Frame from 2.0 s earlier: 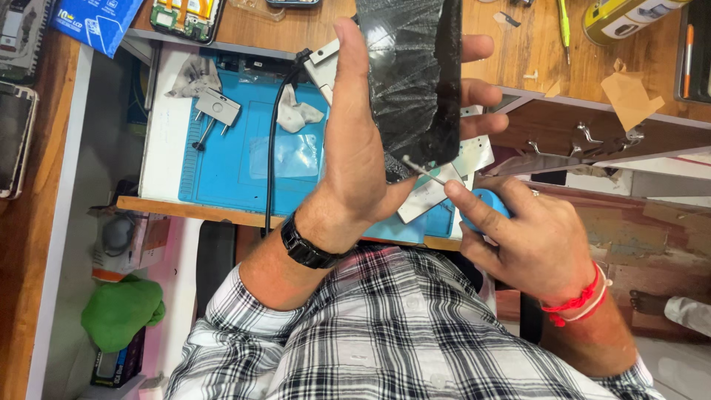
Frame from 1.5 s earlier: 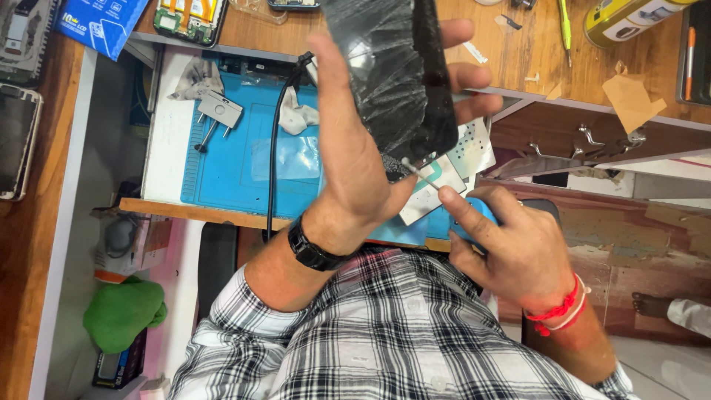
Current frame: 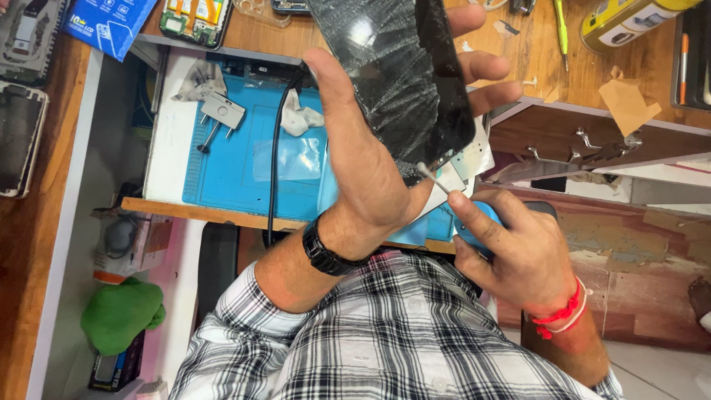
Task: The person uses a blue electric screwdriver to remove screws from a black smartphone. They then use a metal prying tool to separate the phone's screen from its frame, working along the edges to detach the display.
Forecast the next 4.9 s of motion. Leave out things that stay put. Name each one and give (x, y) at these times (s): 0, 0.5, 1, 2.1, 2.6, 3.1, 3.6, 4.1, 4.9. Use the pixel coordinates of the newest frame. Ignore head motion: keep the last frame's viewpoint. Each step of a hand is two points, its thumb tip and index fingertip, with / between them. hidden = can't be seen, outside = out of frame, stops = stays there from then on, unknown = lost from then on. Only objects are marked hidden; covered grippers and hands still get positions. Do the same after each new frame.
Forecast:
cracked black phone screen: (394, 69) (408, 72) (411, 71) (421, 71) (422, 72) stops
left hand: (301, 64)/(443, 47) (316, 55)/(452, 49) (320, 50)/(454, 48) (327, 39)/(465, 47) (327, 36)/(470, 44) (329, 35)/(467, 43) (334, 35)/(473, 42) stops

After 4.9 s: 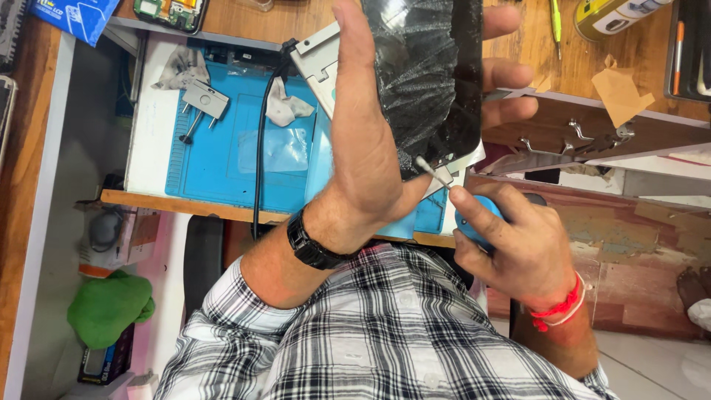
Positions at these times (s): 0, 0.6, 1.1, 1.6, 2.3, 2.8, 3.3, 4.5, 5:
cracked black phone screen: (427, 61) (427, 59) (426, 58) (430, 62) (427, 60) (426, 60) (419, 60) (376, 289) (374, 347)
blue electric screwdriver: (487, 223) (490, 223) (485, 225) (480, 226) (479, 226) (479, 226) (479, 226) (415, 343) outside
left hand: (330, 17)/(475, 29) (329, 17)/(472, 34) (327, 18)/(473, 30) (334, 17)/(475, 32) (328, 19)/(473, 31) (328, 23)/(471, 30) (320, 22)/(467, 26) (271, 267)/(415, 290) (297, 328)/(399, 363)
right hand: (460, 232)/(453, 185) (464, 232)/(457, 184) (461, 233)/(454, 187) (455, 236)/(446, 190) (453, 237)/(445, 188) (454, 236)/(446, 189) (456, 234)/(448, 186) (438, 323)/(413, 250) (448, 261)/(435, 264)

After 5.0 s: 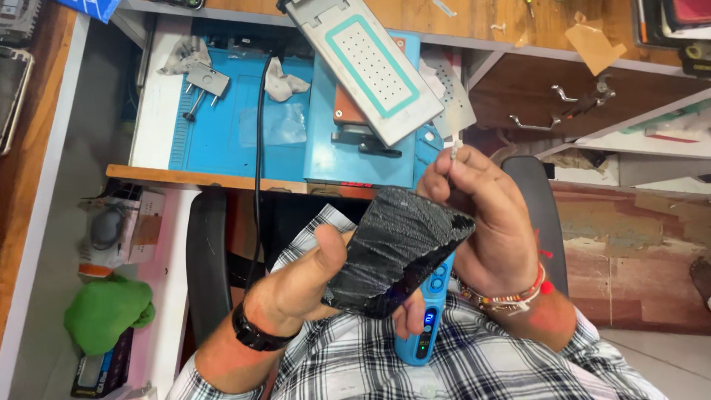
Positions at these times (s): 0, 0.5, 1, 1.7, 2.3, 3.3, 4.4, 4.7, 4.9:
cracked black phone screen: (394, 251) (398, 270) (368, 249) (215, 132) (202, 151) (211, 158) (218, 154) stops
blue electric screwdriver: (428, 302) (427, 329) (409, 321) (418, 265) (352, 259) (352, 269) (348, 263) stops
left hand: (317, 223)/(419, 280) (331, 242)/(422, 299) (306, 211)/(416, 221) (145, 146)/(236, 94) (135, 165)/(211, 128) (141, 167)/(221, 128) (149, 165)/(224, 126) stops
right hand: (458, 165)/(446, 171) (476, 150)/(455, 160) unknown

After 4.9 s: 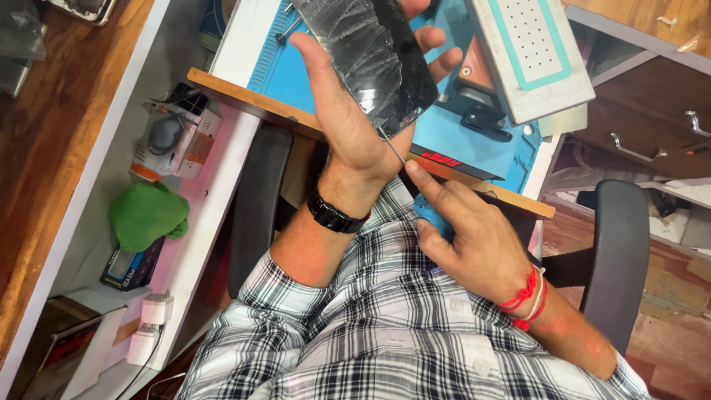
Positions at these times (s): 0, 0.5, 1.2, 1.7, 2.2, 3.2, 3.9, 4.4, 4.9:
right hand: (420, 228)/(412, 159) (424, 219)/(423, 150) (422, 222)/(418, 153) (420, 223)/(416, 156) (420, 226)/(413, 158) stops

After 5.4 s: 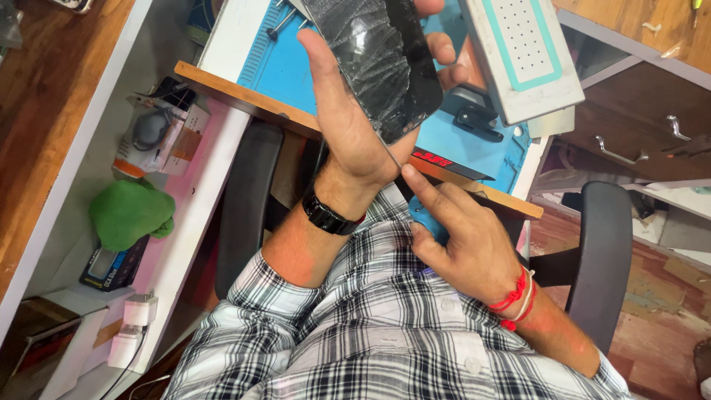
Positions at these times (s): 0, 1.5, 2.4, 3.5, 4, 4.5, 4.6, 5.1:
cracked black phone screen: (372, 49) (355, 54) (360, 56) (365, 73) (356, 71) (355, 68) (355, 68) (360, 63)
blue electric screwdriver: (433, 224) (433, 227) (434, 229) (444, 214) (438, 220) (436, 224) stops
left hand: (292, 39)/(407, 24) (292, 47)/(396, 18) (288, 44)/(400, 21) (294, 91)/(400, 45) (286, 91)/(395, 38) (286, 88)/(396, 36) (285, 87)/(396, 35) (286, 82)/(400, 29)
right hand: (416, 231)/(410, 163) (414, 234)/(407, 168) (415, 235)/(408, 169) (426, 219)/(432, 149) (419, 228)/(424, 156) (418, 232)/(420, 163) (418, 234)/(419, 166) (419, 239)/(413, 176)

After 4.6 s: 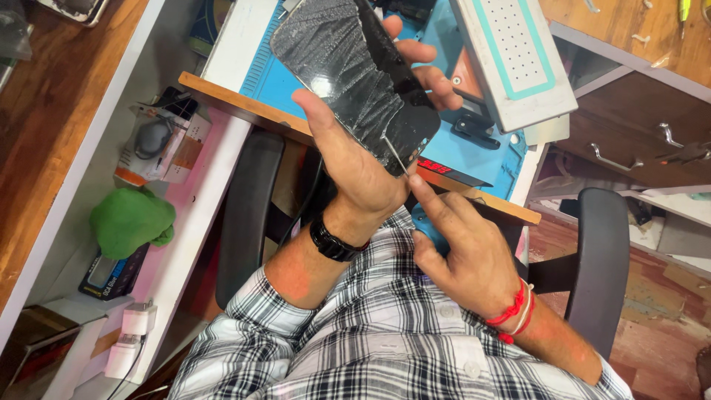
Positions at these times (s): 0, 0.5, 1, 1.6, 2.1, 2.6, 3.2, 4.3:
cracked black phone screen: (354, 80) (359, 75) (364, 73) (374, 74) (379, 62) (522, 24) (544, 33) (544, 33)
blue electric screwdriver: (434, 231) (436, 234) (435, 236) (436, 234) (454, 240) (537, 262) (535, 269) (479, 278)
left hand: (287, 98)/(394, 48) (288, 93)/(398, 43) (295, 82)/(407, 45) (307, 80)/(420, 40) (314, 63)/(427, 29) (487, 76)/(529, 28) (548, 56)/(536, 50) (315, 65)/(328, 83)
right hand: (416, 241)/(417, 173) (418, 246)/(412, 184) (416, 248)/(407, 189) (416, 245)/(410, 184) (437, 246)/(444, 179) (515, 272)/(557, 214) (525, 265)/(554, 200) (464, 267)/(456, 211)

